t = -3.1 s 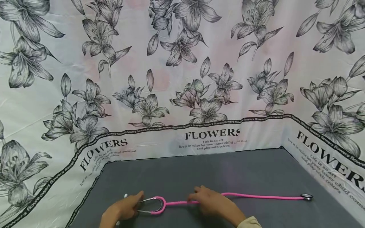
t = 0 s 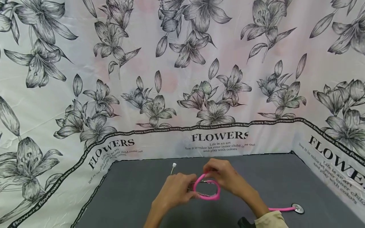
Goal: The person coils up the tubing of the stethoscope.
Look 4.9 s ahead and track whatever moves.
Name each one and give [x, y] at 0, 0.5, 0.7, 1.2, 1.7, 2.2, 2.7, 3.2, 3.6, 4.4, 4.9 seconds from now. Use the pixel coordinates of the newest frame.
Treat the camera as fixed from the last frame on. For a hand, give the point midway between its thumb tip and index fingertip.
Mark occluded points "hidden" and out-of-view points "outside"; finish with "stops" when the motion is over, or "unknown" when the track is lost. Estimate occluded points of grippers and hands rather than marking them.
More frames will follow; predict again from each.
pink stethoscope: [207, 193] [210, 189] [211, 183] [208, 170] [203, 170] [205, 173] [207, 177] [213, 186] [215, 186] [207, 164] [203, 161]
left hand: [199, 194] [201, 189] [203, 181] [202, 170] [199, 169] [202, 175] [208, 180] [207, 185] [210, 185] [203, 166] [200, 163]
right hand: [207, 176] [209, 174] [209, 173] [204, 180] [205, 185] [210, 168] [211, 167] [214, 168] [218, 166] [209, 175] [206, 174]

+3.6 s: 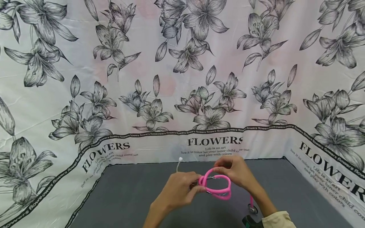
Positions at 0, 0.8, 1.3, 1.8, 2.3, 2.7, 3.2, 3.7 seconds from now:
pink stethoscope: [212, 188] [204, 167] [201, 164] [198, 163] [202, 172] [208, 180] [217, 187] [208, 170]
left hand: [207, 187] [200, 168] [198, 165] [197, 165] [203, 176] [206, 183] [214, 189] [207, 173]
right hand: [215, 169] [207, 177] [203, 176] [201, 183] [211, 174] [212, 167] [218, 170] unknown

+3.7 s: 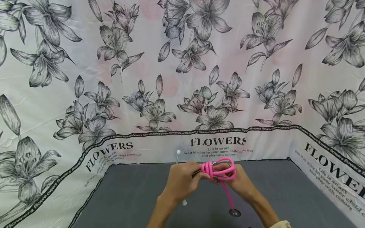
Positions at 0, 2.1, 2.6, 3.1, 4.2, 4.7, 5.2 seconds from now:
pink stethoscope: [212, 171] [205, 186] [201, 170] [198, 170] [203, 172] stops
left hand: [210, 173] [200, 188] [196, 177] [193, 174] [199, 178] [201, 180] [199, 177]

